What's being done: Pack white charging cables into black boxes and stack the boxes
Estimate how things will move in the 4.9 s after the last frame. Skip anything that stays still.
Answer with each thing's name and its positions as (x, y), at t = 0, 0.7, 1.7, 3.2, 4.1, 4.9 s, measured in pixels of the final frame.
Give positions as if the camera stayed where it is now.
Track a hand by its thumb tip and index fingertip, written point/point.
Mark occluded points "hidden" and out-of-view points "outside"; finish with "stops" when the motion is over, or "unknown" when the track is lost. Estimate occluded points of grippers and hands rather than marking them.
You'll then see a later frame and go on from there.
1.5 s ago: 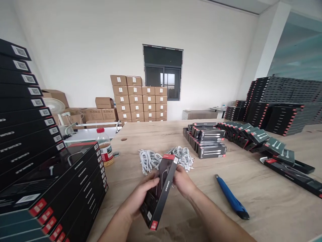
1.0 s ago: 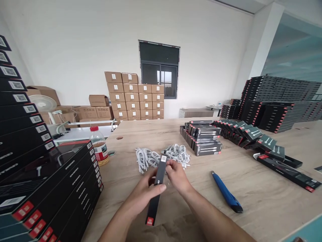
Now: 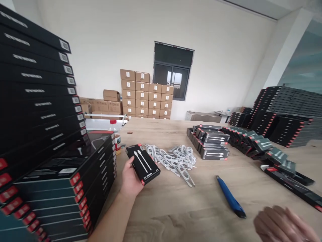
black cable box with red stripe: (143, 163) (160, 167) (150, 171) (143, 176) (142, 181) (137, 189)
black inner box tray: hidden hidden hidden (171, 162) (181, 159) (176, 174)
left hand: (135, 155)/(146, 152) (170, 176)/(164, 152) (163, 179)/(169, 162) (162, 173)/(166, 158) (164, 171)/(164, 155) (166, 186)/(165, 170)
right hand: (270, 205)/(259, 213) (293, 215)/(283, 217) (168, 178)/(162, 173) (169, 168)/(162, 167) (188, 150)/(185, 151) (178, 162)/(177, 164)

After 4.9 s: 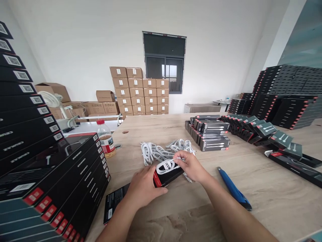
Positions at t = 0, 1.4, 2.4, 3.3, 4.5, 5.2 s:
black cable box with red stripe: (132, 193) (131, 197) (131, 197) (131, 197) (129, 186) (149, 171)
black inner box tray: (170, 172) (170, 172) (170, 172) (166, 176) (167, 157) (163, 162)
coiled white charging cable: (167, 166) (162, 168) (163, 168) (159, 166) hidden hidden
left hand: (164, 186)/(162, 169) (159, 164)/(161, 160) (162, 164)/(166, 162) (158, 162)/(161, 159) (156, 175)/(154, 152) (163, 174)/(158, 147)
right hand: (175, 159)/(174, 161) (169, 158)/(167, 162) (166, 165)/(164, 163) (166, 167)/(166, 168) (183, 145)/(178, 145) (171, 160)/(165, 151)

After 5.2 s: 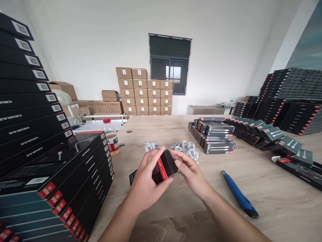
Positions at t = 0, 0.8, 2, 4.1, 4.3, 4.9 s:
black cable box with red stripe: (155, 171) (155, 174) (164, 182) (50, 154) stops
left hand: (168, 175)/(164, 147) (167, 166)/(149, 153) (154, 170)/(163, 168) (145, 149)/(149, 139) (158, 172)/(161, 170) (157, 172)/(161, 174)
right hand: (177, 161)/(170, 152) (172, 173)/(174, 157) (177, 168)/(171, 167) (51, 187)/(55, 151) (139, 155)/(133, 152) (214, 151)/(208, 149)

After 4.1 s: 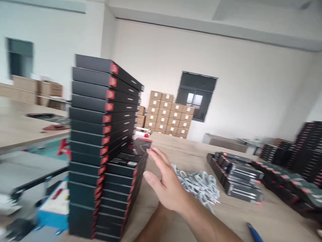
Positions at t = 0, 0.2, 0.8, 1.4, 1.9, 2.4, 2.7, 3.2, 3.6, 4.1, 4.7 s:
shrink-wrapped black cable box: hidden hidden (242, 182) (191, 189) (178, 176) (173, 175) (174, 176) (175, 176) (174, 176) (175, 176) (186, 194)
blue utility knife: (255, 234) (255, 234) (255, 234) (255, 234) (220, 184) (199, 186) (200, 188) (200, 188) (201, 188) (201, 188) (211, 182)
left hand: (188, 167)/(188, 159) (187, 192)/(189, 191) (184, 192)/(186, 195) (187, 181)/(199, 185) (174, 172)/(183, 172) (168, 168)/(178, 170) (168, 169)/(179, 170) (170, 169)/(179, 169) (168, 168)/(180, 171) (170, 169)/(180, 172) (183, 178)/(194, 192)
right hand: (144, 174)/(145, 152) (178, 170)/(173, 166) (241, 191)/(233, 187) (224, 216)/(221, 202) (217, 187)/(214, 180) (192, 194)/(188, 184) (191, 195)/(187, 184) (191, 195)/(187, 184) (192, 195)/(187, 185) (192, 195)/(187, 185) (202, 187)/(200, 177)

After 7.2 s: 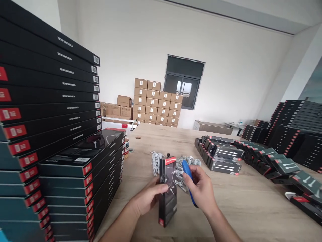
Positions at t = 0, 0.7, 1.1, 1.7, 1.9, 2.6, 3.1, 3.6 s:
shrink-wrapped black cable box: (168, 190) (156, 180) (164, 182) (171, 181) (168, 165) (163, 168) (148, 163) (154, 170)
blue utility knife: (189, 180) (187, 200) (182, 200) (171, 206) (166, 214) (245, 224) (252, 232) (252, 232)
left hand: (169, 185)/(174, 182) (155, 168)/(163, 179) (158, 185)/(166, 182) (171, 187)/(173, 177) (169, 174)/(170, 170) (158, 160)/(169, 160) (144, 157)/(154, 156) (151, 160)/(160, 163)
right hand: (184, 174)/(185, 171) (182, 191)/(176, 200) (180, 197)/(181, 206) (173, 207)/(175, 217) (169, 217)/(169, 221) (230, 210)/(228, 204) (157, 223)/(156, 214) (175, 179)/(177, 184)

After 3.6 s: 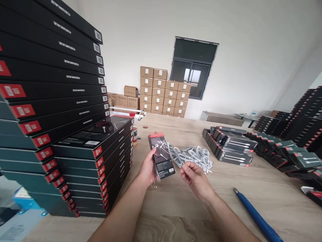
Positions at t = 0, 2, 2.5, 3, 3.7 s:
shrink-wrapped black cable box: (162, 156) (183, 161) (188, 158) (170, 157) (172, 159)
left hand: (158, 147)/(167, 150) (181, 163)/(173, 166) (172, 153)/(166, 158) (172, 153)/(175, 156) (171, 154)/(176, 157)
right hand: (183, 165)/(184, 170) (190, 158)/(182, 160) (192, 156)/(187, 160) (189, 159)/(181, 169) (181, 173)/(181, 161)

